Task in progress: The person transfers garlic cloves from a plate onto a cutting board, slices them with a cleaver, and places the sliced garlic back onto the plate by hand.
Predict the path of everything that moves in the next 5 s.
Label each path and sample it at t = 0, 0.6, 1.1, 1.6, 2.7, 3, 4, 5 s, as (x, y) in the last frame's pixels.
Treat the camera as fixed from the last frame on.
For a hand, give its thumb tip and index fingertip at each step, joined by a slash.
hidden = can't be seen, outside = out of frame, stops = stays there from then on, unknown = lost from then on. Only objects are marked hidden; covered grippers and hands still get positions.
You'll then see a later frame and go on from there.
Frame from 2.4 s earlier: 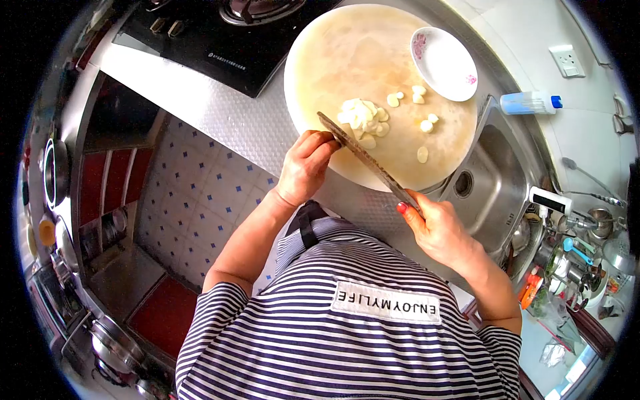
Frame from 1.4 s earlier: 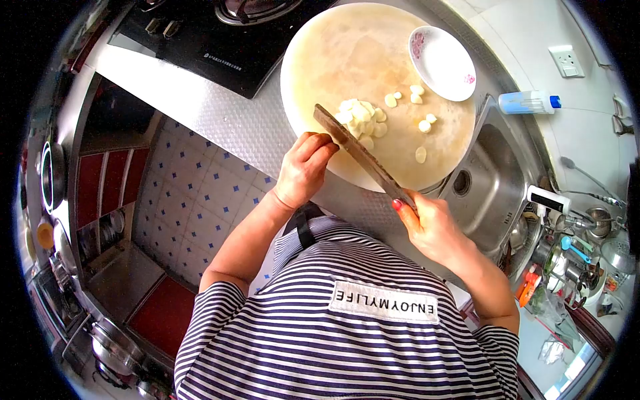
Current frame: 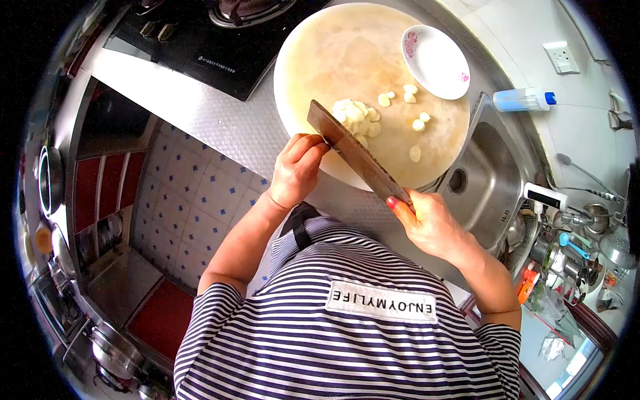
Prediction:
steel cleaver: (358, 156) (359, 154) (355, 150) (362, 143) (367, 152) (367, 152) (366, 160) (361, 157)
left hand: (319, 154)/(328, 145) (318, 154)/(327, 144) (319, 154)/(327, 145) (320, 155)/(328, 144) (316, 147)/(313, 136) (317, 146)/(313, 136) (317, 142)/(320, 136) (324, 142)/(321, 140)
right hand: (392, 202)/(394, 200) (396, 203)/(396, 200) (390, 198)/(392, 197) (395, 197)/(397, 197) (399, 193)/(412, 210) (398, 191)/(412, 209) (397, 209)/(398, 202) (398, 212)/(399, 203)

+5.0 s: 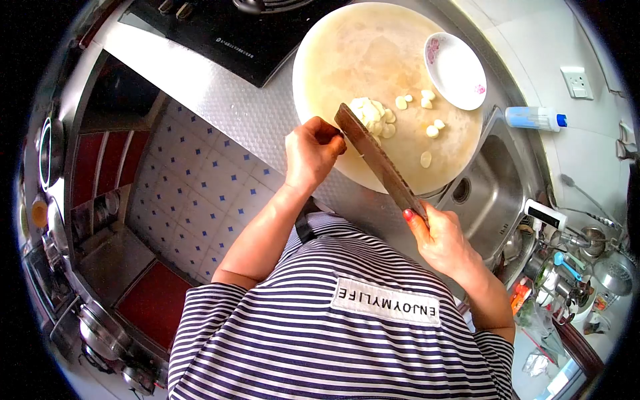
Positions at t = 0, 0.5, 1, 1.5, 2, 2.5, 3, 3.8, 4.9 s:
steel cleaver: (376, 157) (374, 158) (373, 155) (390, 144) (408, 146) (411, 172) (415, 177) (418, 211) (372, 163)
peeled garlic clove: (432, 131) (432, 131) (432, 131) (432, 131) (432, 131) (432, 131) (432, 131) (438, 126) (347, 146)
left hand: (338, 138)/(335, 136) (339, 140)/(336, 136) (337, 139)/(335, 136) (342, 131)/(343, 129) (367, 110)/(377, 100) (378, 160)/(399, 163) (387, 165)/(407, 171) (429, 136)/(437, 125) (340, 152)/(346, 144)
right hand: (408, 216)/(408, 207) (406, 218)/(408, 211) (404, 210)/(405, 207) (407, 201)/(410, 196) (416, 211)/(421, 200) (430, 217)/(440, 191) (437, 211)/(441, 190) (443, 251)/(455, 231) (404, 216)/(401, 209)

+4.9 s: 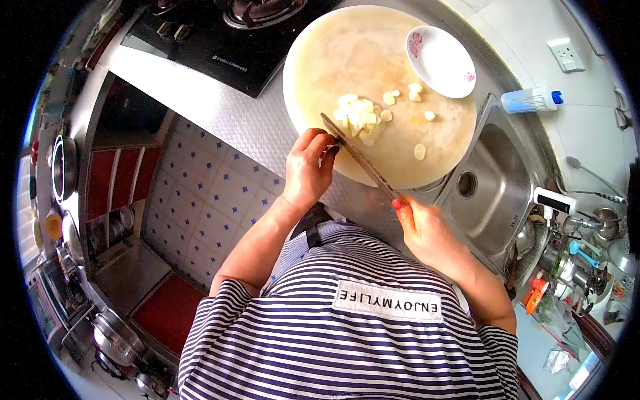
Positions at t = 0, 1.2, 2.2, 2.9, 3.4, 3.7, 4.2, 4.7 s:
steel cleaver: (360, 157) (357, 152) (351, 151) (358, 155) (350, 150) (357, 152) (356, 154) (348, 151)
right hand: (396, 205)/(394, 200) (394, 200)/(393, 200) (388, 201)/(387, 200) (401, 207)/(398, 204) (386, 195)/(388, 200) (397, 201)/(401, 209) (395, 206)/(396, 209) (382, 197)/(384, 199)

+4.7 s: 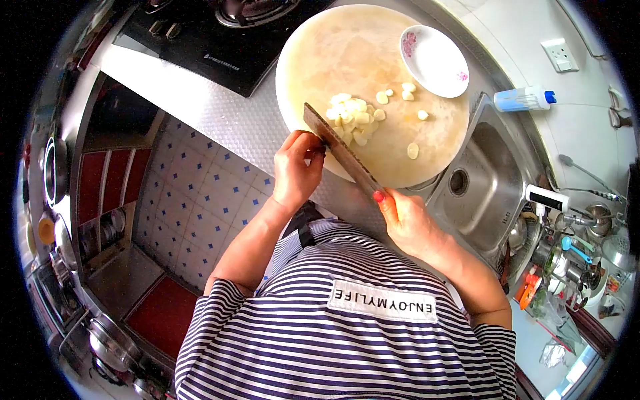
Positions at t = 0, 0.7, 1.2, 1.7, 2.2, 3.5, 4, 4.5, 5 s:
steel cleaver: (342, 151) (348, 156) (344, 148) (344, 150) (354, 135) (392, 183) (397, 166) (348, 155) (346, 151)
peeled garlic clove: (422, 115) (422, 115) (422, 115) (422, 115) (422, 115) (432, 119) (323, 136) (321, 141) (320, 142)
left hand: (318, 151)/(320, 143) (320, 152)/(321, 143) (319, 153)/(320, 144) (319, 153)/(319, 144) (325, 143)/(324, 138) (420, 127)/(434, 120) (328, 139)/(327, 130) (313, 147)/(319, 139) (313, 148)/(318, 140)
right hand: (377, 196)/(378, 199) (388, 205)/(388, 208) (382, 198)/(380, 197) (383, 200)/(383, 206) (386, 187)/(386, 188) (412, 230)/(429, 204) (423, 224)/(424, 212) (387, 205)/(385, 198) (384, 205)/(382, 197)

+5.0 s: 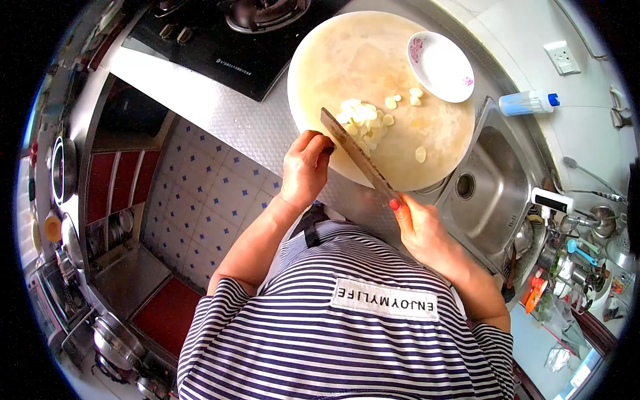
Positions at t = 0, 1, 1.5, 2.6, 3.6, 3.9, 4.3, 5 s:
steel cleaver: (357, 155) (350, 152) (347, 153) (353, 153) (371, 143) (387, 159) (385, 173) (402, 198)
left hand: (325, 152)/(330, 144) (325, 152)/(329, 144) (325, 153)/(329, 146) (325, 152)/(327, 146) (305, 122)/(309, 110) (347, 152)/(366, 144) (358, 120)/(375, 117) (411, 111)/(418, 107)
right hand: (393, 206)/(392, 200) (385, 198)/(388, 202) (384, 200)/(384, 200) (392, 200)/(391, 201) (408, 198)/(419, 177) (401, 204)/(418, 177) (408, 220)/(424, 191) (423, 241)/(439, 215)

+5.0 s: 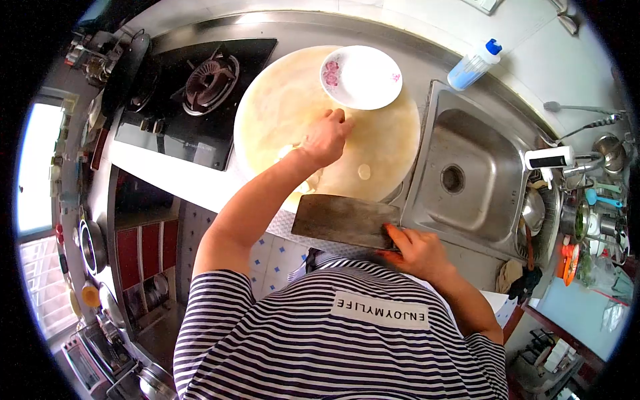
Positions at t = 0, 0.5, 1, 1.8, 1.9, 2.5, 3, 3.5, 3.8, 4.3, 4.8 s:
steel cleaver: (346, 220) (342, 215) (294, 197) (289, 202) (288, 200) (284, 199) (285, 198) (288, 200) stops
peeled garlic clove: (343, 115) (273, 168) (277, 193) stops
left hand: (342, 134)/(347, 127) (273, 171)/(271, 162) (272, 210)/(277, 197) (274, 210)/(276, 197) stops
right hand: (381, 255)/(390, 226) (379, 249)/(382, 227) (330, 233)/(333, 223) (334, 228)/(329, 214) (330, 227)/(326, 215) (324, 226)/(323, 217) (325, 228)/(326, 219) (327, 226)/(328, 218) (327, 223)/(331, 219) (324, 222)/(332, 221) (329, 222)/(342, 228)

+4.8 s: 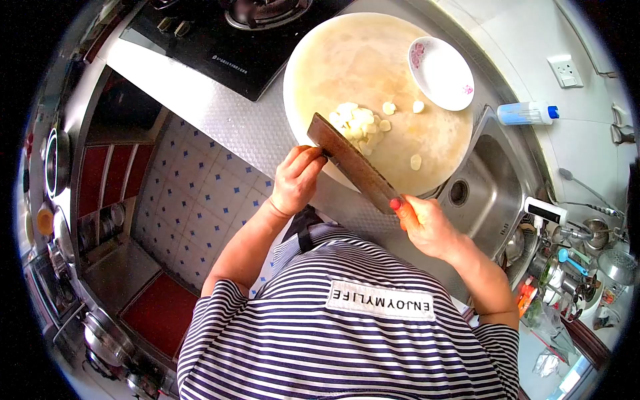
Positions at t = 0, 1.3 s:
steel cleaver: (352, 163) (384, 163)
left hand: (313, 169)/(323, 157) (342, 168)/(368, 162)
right hand: (392, 205)/(397, 214) (400, 211)/(416, 184)

